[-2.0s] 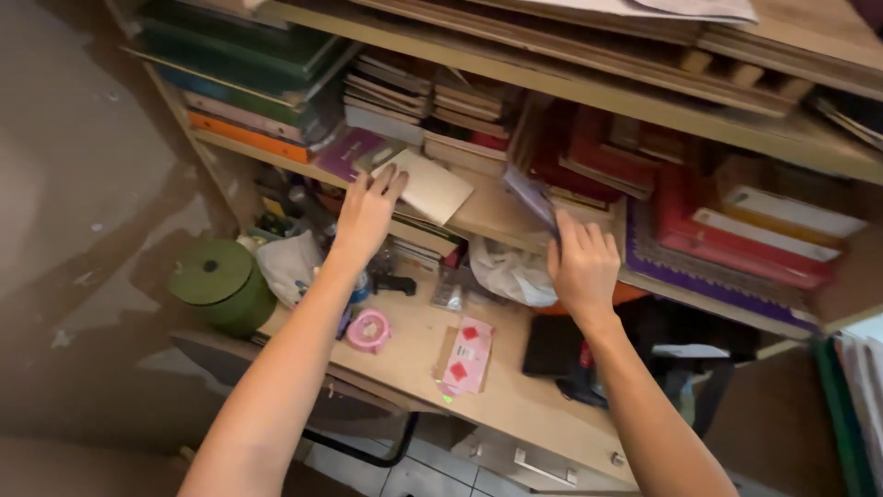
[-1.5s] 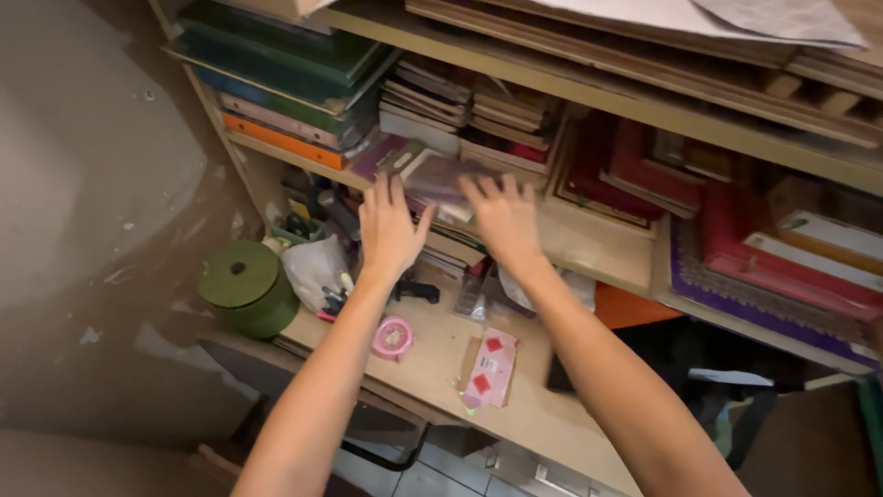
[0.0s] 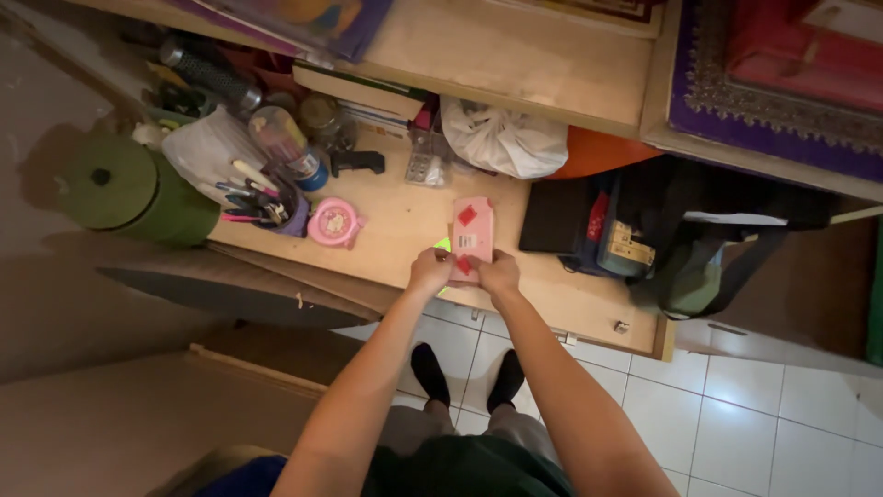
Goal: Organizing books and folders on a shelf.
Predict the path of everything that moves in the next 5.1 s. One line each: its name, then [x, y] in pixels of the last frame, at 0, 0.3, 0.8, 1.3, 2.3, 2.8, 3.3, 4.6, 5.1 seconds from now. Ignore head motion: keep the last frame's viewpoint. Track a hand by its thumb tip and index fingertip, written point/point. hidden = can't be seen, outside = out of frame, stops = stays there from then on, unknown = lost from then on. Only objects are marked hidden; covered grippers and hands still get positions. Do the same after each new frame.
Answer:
pink packet with red diamonds: [472, 237] [469, 245] [476, 253] [471, 226] [527, 56] [532, 63] stops
left hand: [453, 254]/[446, 256] [445, 261]/[438, 251] [445, 264]/[437, 258] [457, 256]/[462, 239] [509, 100]/[499, 103] [866, 390]/outside outside/[872, 335] outside/[880, 278] [864, 284]/[799, 270]
right hand: [468, 255]/[478, 255] [468, 263]/[483, 258] [477, 273]/[477, 264] [478, 257]/[475, 240] [599, 59]/[575, 33] outside/[802, 248] outside outside outside

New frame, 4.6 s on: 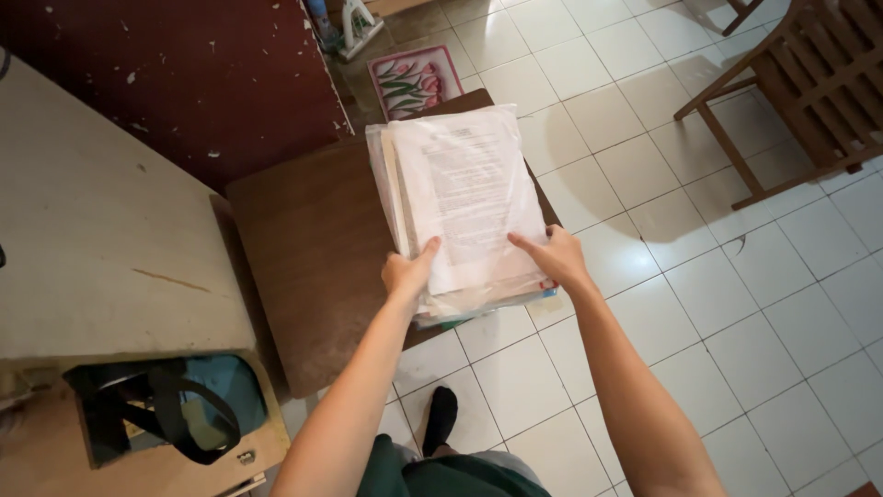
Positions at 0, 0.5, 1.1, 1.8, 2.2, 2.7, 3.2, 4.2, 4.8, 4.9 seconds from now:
stack of white documents in plastic sleeves: [462, 210] [392, 262] [340, 286] stops
stack of green folders with gold emblem: [484, 209] [484, 209] [484, 209] [484, 209] [473, 199] [468, 206] [515, 254] [313, 478] outside outside
left hand: [438, 242]/[409, 259] [351, 300]/[336, 301] [306, 326]/[290, 329] [320, 325]/[286, 310] [471, 300]/[450, 261] [463, 254]/[418, 248] [483, 277]/[465, 270] outside outside outside
right hand: [509, 237]/[542, 239] [435, 295]/[475, 285] [382, 318]/[420, 299] [507, 283]/[507, 297] [491, 281]/[494, 292] [536, 244]/[586, 224] [556, 280]/[580, 276] outside outside outside

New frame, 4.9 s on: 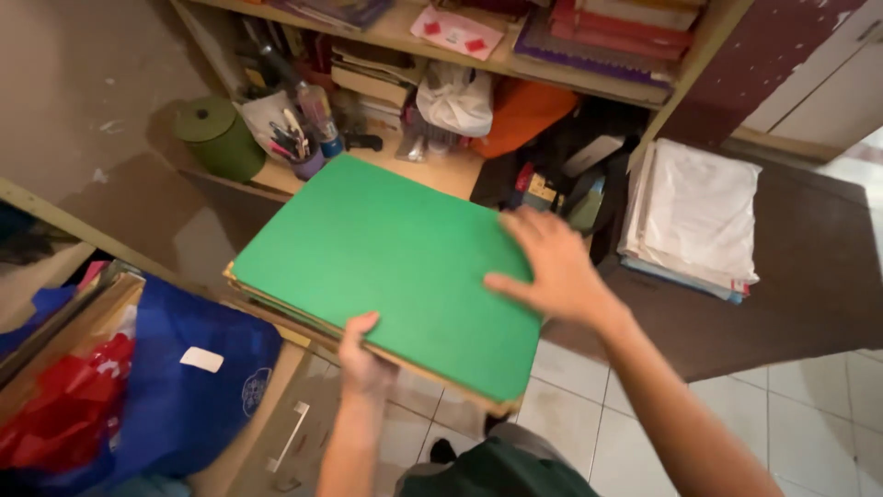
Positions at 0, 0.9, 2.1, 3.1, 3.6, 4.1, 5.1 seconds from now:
stack of green folders with gold emblem: [393, 276] [448, 132] [332, 31] [339, 27] [334, 33] [285, 52] [418, 161]
left hand: [368, 316]/[389, 306] [393, 164]/[384, 147] [289, 49]/[286, 34] [299, 45]/[297, 37] [295, 51]/[289, 36] [265, 102]/[251, 80] [380, 176]/[418, 162]
right hand: [491, 285]/[505, 220] [513, 180]/[520, 142] outside outside outside [351, 75]/[370, 66] [472, 182]/[460, 183]

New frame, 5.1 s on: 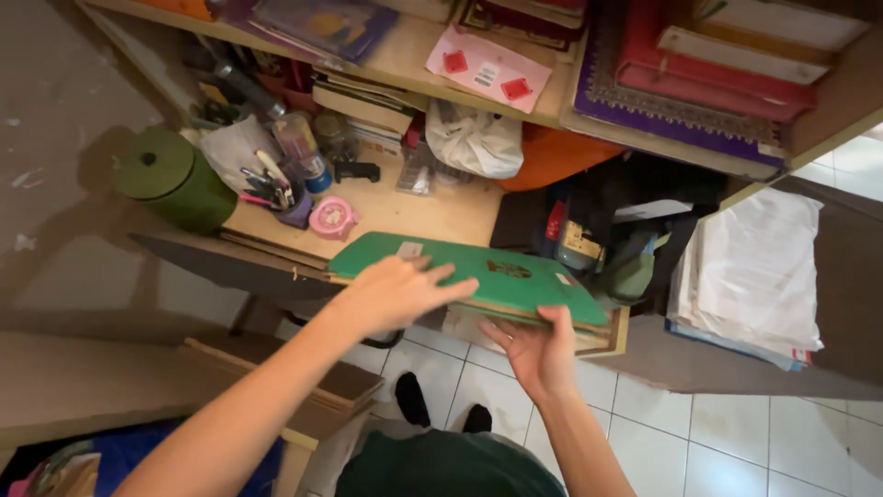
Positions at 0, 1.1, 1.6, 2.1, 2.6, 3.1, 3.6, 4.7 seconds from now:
stack of green folders with gold emblem: [472, 280] [412, 249] [417, 241] [431, 237] stops
left hand: [422, 299]/[473, 282] [352, 255]/[387, 230] [356, 270]/[389, 235] [386, 281]/[415, 233] [453, 110]/[451, 78] [453, 29]/outside [458, 27]/[450, 22] [452, 14]/[460, 12]
right hand: [545, 306]/[517, 286] [437, 271]/[424, 266] [437, 274]/[427, 269] [457, 282]/[443, 278] [527, 169]/[517, 187] [498, 95]/[511, 31] [490, 94]/[503, 42] [515, 74]/[500, 43]

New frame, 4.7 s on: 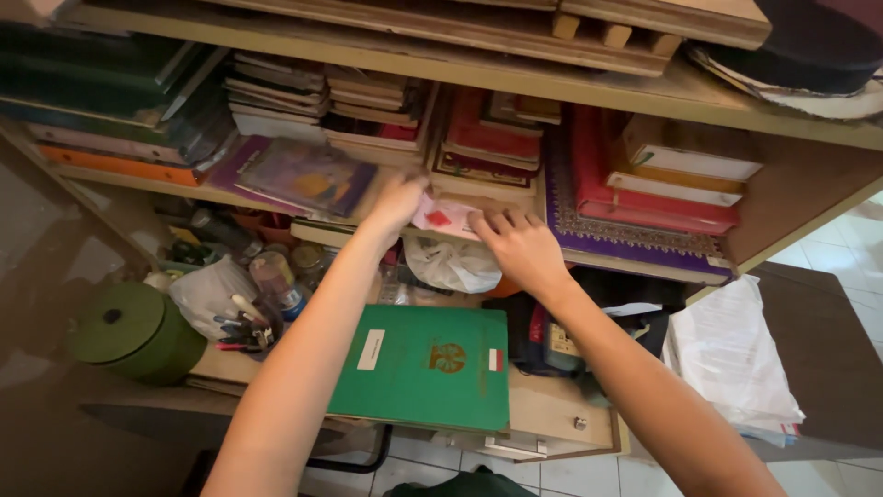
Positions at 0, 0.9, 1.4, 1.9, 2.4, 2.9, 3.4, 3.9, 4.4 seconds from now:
pink packet with red diamonds: [458, 220] [295, 181] [296, 183] [280, 181] stops
left hand: [424, 180]/[430, 175] [271, 193]/[264, 189] [295, 185]/[294, 193] [275, 198]/[263, 200] [410, 190]/[398, 174] [468, 162]/[421, 143] [447, 139]/[439, 145] [476, 134]/[477, 140] [477, 129]/[465, 140]
right hand: [493, 236]/[477, 213] [345, 205]/[323, 179] [324, 224]/[312, 182] [311, 215]/[297, 175] [446, 211]/[454, 170] [583, 217]/[589, 189] [578, 220]/[583, 195] [580, 222]/[585, 199] [586, 224]/[594, 196]

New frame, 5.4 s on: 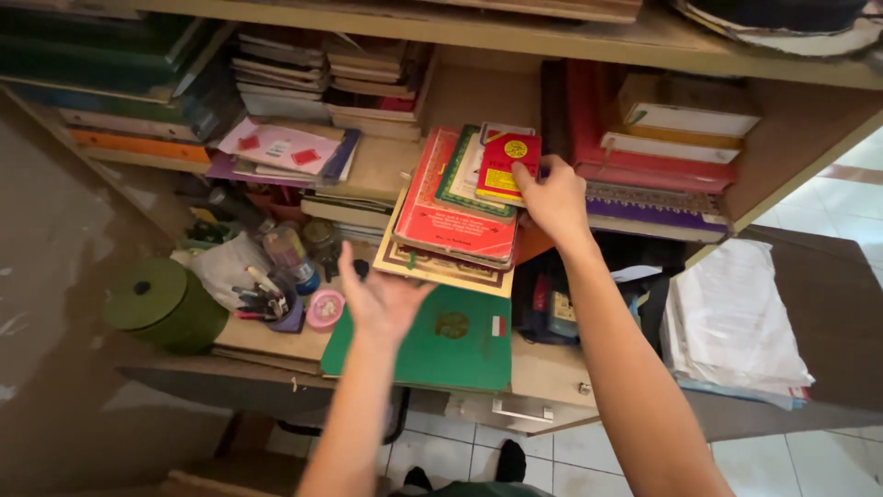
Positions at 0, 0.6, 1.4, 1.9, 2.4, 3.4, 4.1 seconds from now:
stack of green folders with gold emblem: [424, 335] [424, 335] [424, 335] [424, 335] [424, 335] [424, 335] [448, 330]
stack of small books with red covers: [459, 204] [476, 197] [482, 293] [744, 396] [802, 332] [763, 313] [763, 313]
left hand: [346, 241]/[399, 225] [447, 184]/[445, 195] [451, 298]/[431, 258] [739, 388]/[704, 339] [809, 327]/[775, 323] [652, 329]/[640, 328] [412, 366]/[420, 369]
right hand: [517, 161]/[533, 162] [514, 165]/[536, 158] [539, 272]/[523, 254] [835, 399]/[792, 380] [865, 321]/[842, 316] [688, 315]/[684, 316] [509, 346]/[506, 332]

